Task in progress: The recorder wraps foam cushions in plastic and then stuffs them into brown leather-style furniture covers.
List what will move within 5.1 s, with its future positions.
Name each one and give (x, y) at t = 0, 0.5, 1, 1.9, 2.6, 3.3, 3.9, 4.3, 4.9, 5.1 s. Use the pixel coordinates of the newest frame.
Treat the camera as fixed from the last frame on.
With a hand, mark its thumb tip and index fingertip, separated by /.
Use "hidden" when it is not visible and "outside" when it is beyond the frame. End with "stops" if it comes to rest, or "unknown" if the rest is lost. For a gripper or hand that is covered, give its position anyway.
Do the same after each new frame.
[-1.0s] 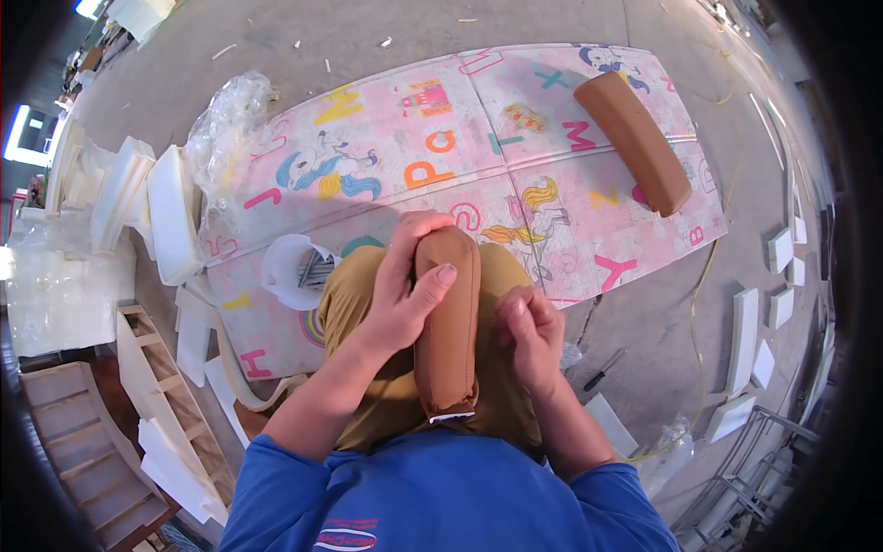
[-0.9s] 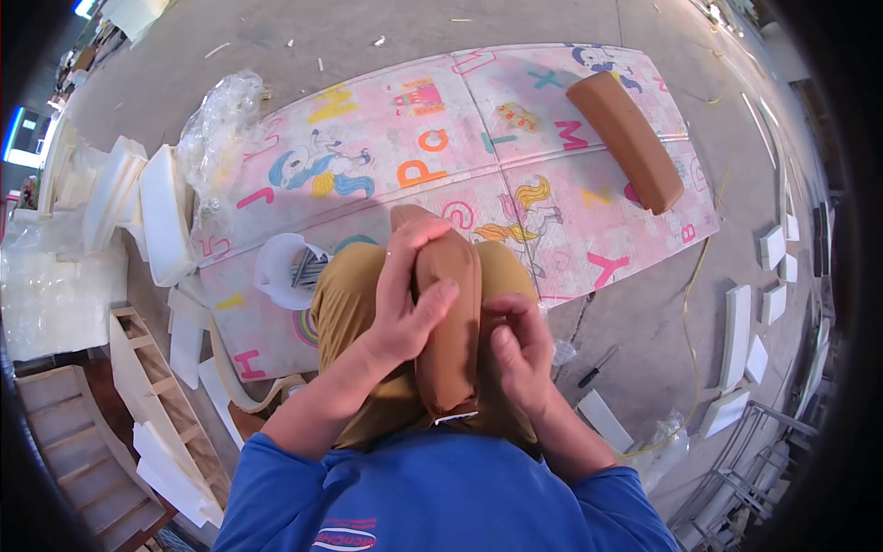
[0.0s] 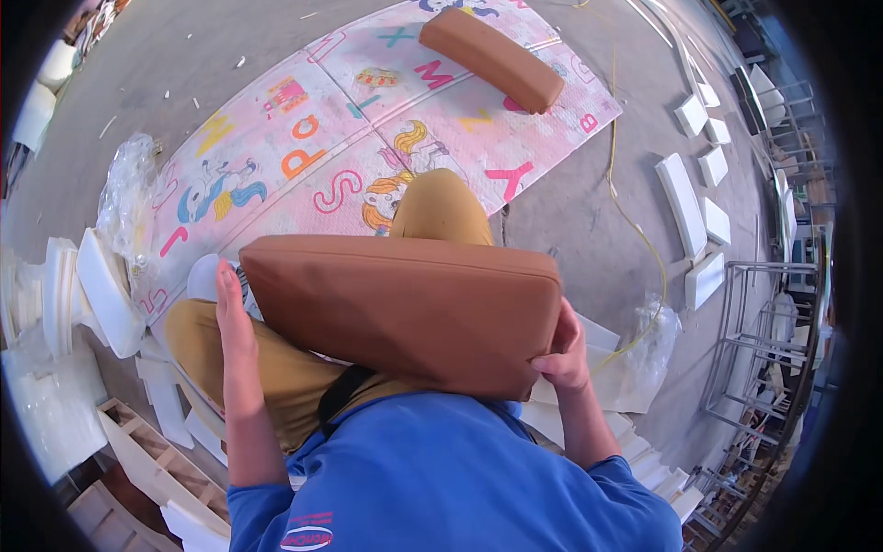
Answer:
brown leather-covered foam cushion: (407, 306) (412, 323) (437, 350) (255, 268) (242, 251) (259, 216) (267, 213) (263, 229) (270, 248) (268, 246)
left hand: (225, 270)/(227, 256) (301, 347)/(273, 258) (338, 452)/(251, 359) (308, 313)/(251, 251) (238, 300)/(230, 286) (275, 256)/(261, 259) (277, 258)/(265, 263) (274, 271)/(262, 277) (283, 300)/(280, 303) (297, 320)/(292, 326)
right hand: (537, 366)/(537, 286) (591, 358)/(575, 321) (580, 350)/(561, 313) (285, 272)/(278, 231) (277, 263)/(257, 254) (277, 210)/(301, 240) (296, 251)/(319, 249) (313, 252)/(305, 245) (322, 282)/(327, 303) (311, 264)/(306, 291)

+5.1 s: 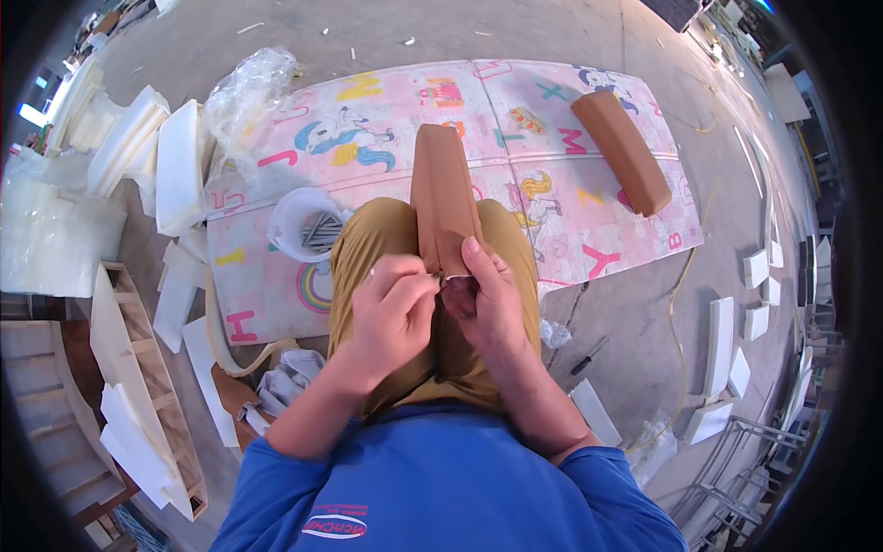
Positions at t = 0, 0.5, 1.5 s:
brown leather-covered foam cushion: (446, 207) (454, 224) (453, 224)
left hand: (434, 285)/(432, 288) (436, 258)/(449, 283) (462, 321)/(466, 319)
right hand: (476, 243)/(455, 264) (477, 271)/(471, 297) (503, 116)/(424, 163)

